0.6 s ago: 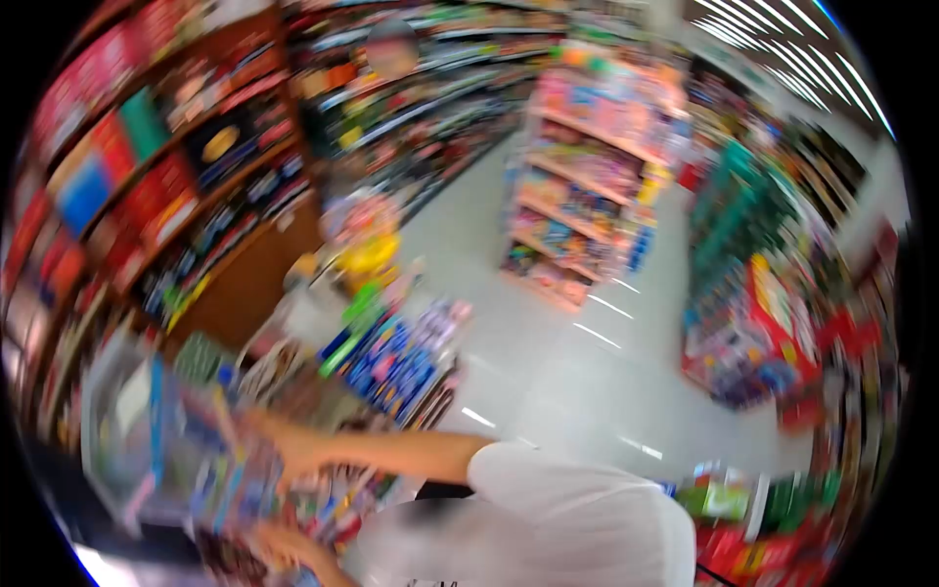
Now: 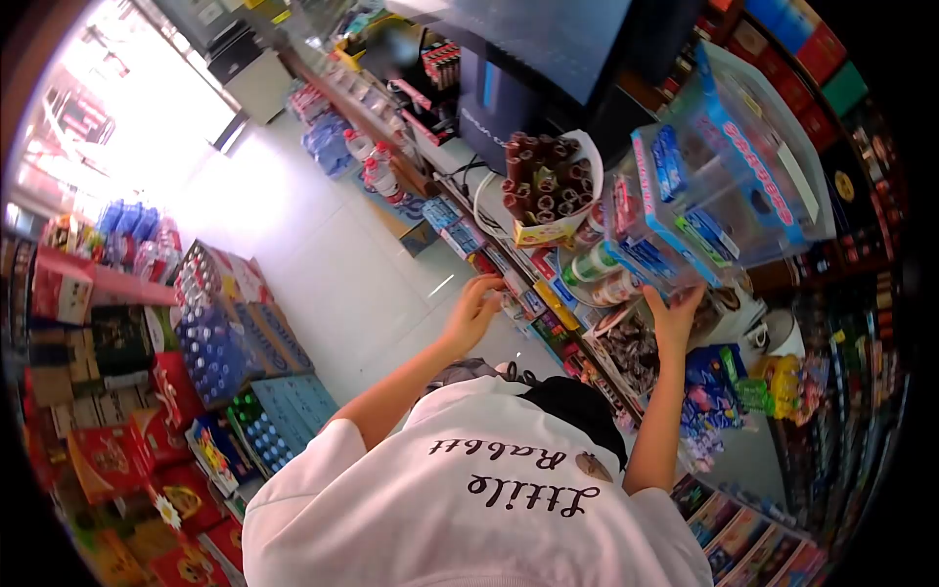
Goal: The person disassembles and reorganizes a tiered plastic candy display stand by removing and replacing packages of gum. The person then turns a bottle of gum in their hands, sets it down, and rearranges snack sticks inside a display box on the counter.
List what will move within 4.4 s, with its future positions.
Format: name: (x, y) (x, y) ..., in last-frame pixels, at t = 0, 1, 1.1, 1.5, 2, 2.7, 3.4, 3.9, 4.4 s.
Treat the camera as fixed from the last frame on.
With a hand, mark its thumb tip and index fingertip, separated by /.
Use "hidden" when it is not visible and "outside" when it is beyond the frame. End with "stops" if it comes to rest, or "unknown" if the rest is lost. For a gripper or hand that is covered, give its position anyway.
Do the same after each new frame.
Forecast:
white and yellow snack display box: (555, 198) (554, 194) (553, 192) (550, 182) (537, 174) stops
bunch of dark brown snack sticks: (546, 178) (548, 176) (549, 177) (549, 172) (541, 161) stops
left hand: (496, 297)/(502, 283) (506, 172)/(510, 164) (509, 175)/(514, 170) (513, 203)/(504, 190) (514, 179)/(516, 150) (519, 203)/(516, 152) (509, 195)/(514, 137) (518, 173)/(532, 134) (525, 178)/(528, 144)
right hand: (649, 289)/(700, 267) (541, 224)/(569, 220) (532, 227)/(576, 214) (552, 226)/(581, 211) (543, 211)/(578, 192) (542, 172)/(562, 141) (518, 160)/(534, 141) (532, 186)/(549, 154) (542, 182)/(554, 143)

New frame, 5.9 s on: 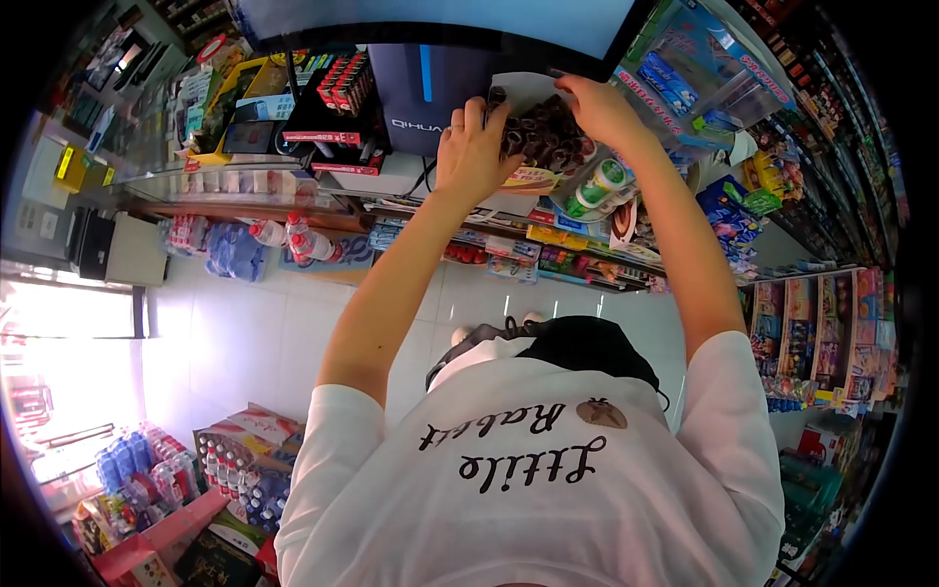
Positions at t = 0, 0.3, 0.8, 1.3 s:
left hand: (517, 153)/(511, 105) (542, 119)/(543, 103) (534, 98)/(536, 88) (534, 116)/(534, 101)
right hand: (567, 101)/(556, 85) (557, 109)/(554, 97) (540, 107)/(539, 85) (550, 111)/(541, 91)

